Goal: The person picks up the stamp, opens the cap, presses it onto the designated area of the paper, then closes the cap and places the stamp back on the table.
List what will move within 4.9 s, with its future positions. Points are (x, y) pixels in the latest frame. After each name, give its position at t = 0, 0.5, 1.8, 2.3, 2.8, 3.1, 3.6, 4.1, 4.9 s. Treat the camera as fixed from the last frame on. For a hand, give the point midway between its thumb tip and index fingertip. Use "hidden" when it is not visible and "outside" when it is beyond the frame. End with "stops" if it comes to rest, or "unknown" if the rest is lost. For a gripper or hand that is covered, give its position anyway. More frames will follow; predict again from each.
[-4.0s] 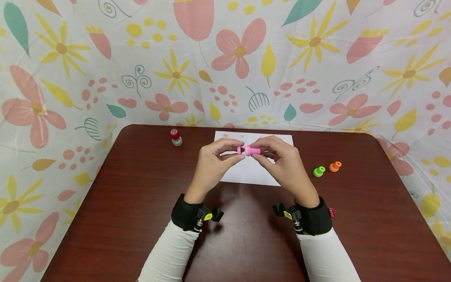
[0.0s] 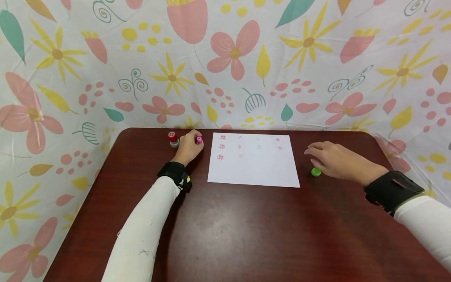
green stamp: (316, 172) (317, 170) (314, 166) (297, 159) (277, 157) (268, 157) (257, 157) stops
green stamp cap: hidden hidden hidden (290, 159) (269, 157) (259, 155) (248, 154) (247, 155) (246, 156)
left hand: (208, 139) (208, 137) (216, 161) (225, 159) (241, 157) (252, 155) (260, 154) (258, 155) (257, 157)
right hand: (316, 159) (321, 170) (318, 168) (301, 161) (281, 160) (272, 158) (262, 158) stops

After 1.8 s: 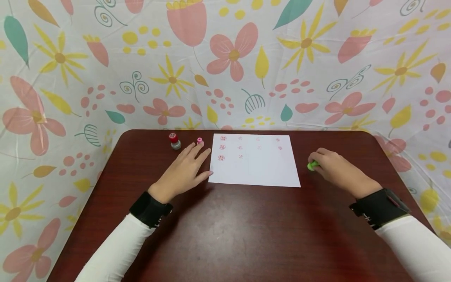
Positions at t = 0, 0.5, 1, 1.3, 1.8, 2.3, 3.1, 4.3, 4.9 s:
green stamp: (313, 165) (295, 158) (275, 156) (266, 155) (256, 155) (254, 155) (253, 157) (263, 148) (261, 150)
green stamp cap: hidden (290, 159) (268, 157) (259, 155) (248, 154) (247, 155) (245, 156) (223, 146) (220, 145)
left hand: (217, 161) (225, 159) (241, 157) (252, 154) (260, 154) (258, 155) (256, 157) (232, 145) (230, 144)
right hand: (318, 167) (300, 161) (281, 159) (272, 158) (261, 158) (260, 158) (260, 159) (269, 151) (267, 152)

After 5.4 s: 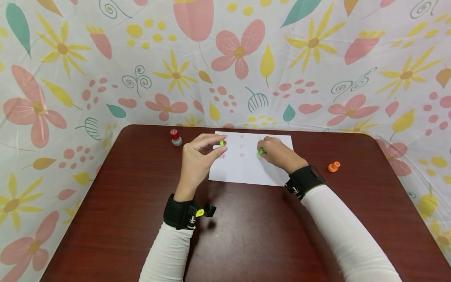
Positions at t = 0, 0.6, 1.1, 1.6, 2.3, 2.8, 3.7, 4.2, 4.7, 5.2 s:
green stamp: (261, 151) (261, 154) (261, 155) (261, 156) (262, 155) (268, 148) (264, 145) (256, 151) (253, 154) (252, 153)
green stamp cap: (223, 143) (223, 143) (225, 144) (224, 144) (223, 144) (222, 144) (236, 148) (242, 152) stops
left hand: (232, 142) (233, 143) (234, 143) (234, 143) (234, 143) (232, 142) (246, 148) (253, 152) stops

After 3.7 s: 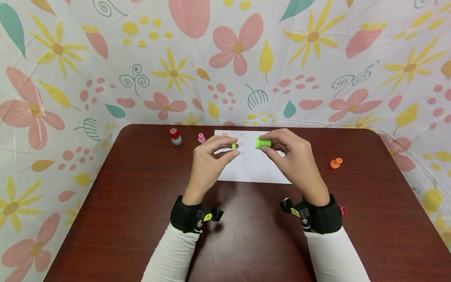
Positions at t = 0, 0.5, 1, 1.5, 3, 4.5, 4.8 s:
green stamp: (264, 143) (255, 149) (252, 152) (252, 152) (217, 152) (172, 157) (171, 156)
green stamp cap: (235, 146) (241, 150) (244, 153) (243, 152) hidden hidden hidden
left hand: (245, 146) (253, 150) (255, 152) (255, 152) (226, 154) (183, 157) (182, 157)
right hand: (268, 145) (263, 151) (259, 154) (259, 153) (273, 147) (340, 147) (344, 147)

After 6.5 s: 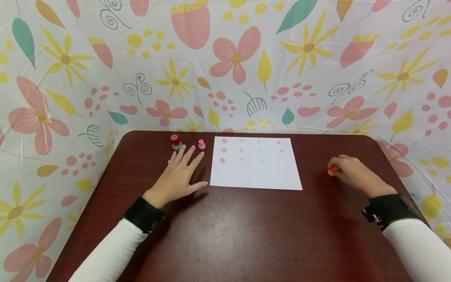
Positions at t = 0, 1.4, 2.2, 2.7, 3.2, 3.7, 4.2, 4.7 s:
orange stamp: (333, 169) (282, 153) (262, 157) (258, 158) (259, 159) (259, 158) (263, 157) (280, 152)
orange stamp cap: hidden (275, 153) (255, 157) (251, 157) (251, 157) (251, 158) (246, 155) (237, 150)
left hand: (211, 168) (242, 146) (260, 152) (262, 157) (262, 158) (261, 157) (257, 154) (247, 150)
right hand: (337, 172) (287, 155) (267, 160) (264, 161) (264, 162) (265, 161) (269, 159) (285, 154)

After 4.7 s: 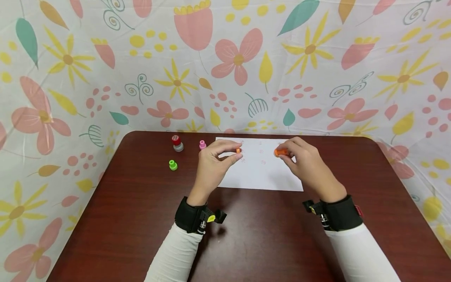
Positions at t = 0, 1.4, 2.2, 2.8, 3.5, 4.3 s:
orange stamp cap: (239, 150) (224, 146) stops
left hand: (249, 150) (234, 145) stops

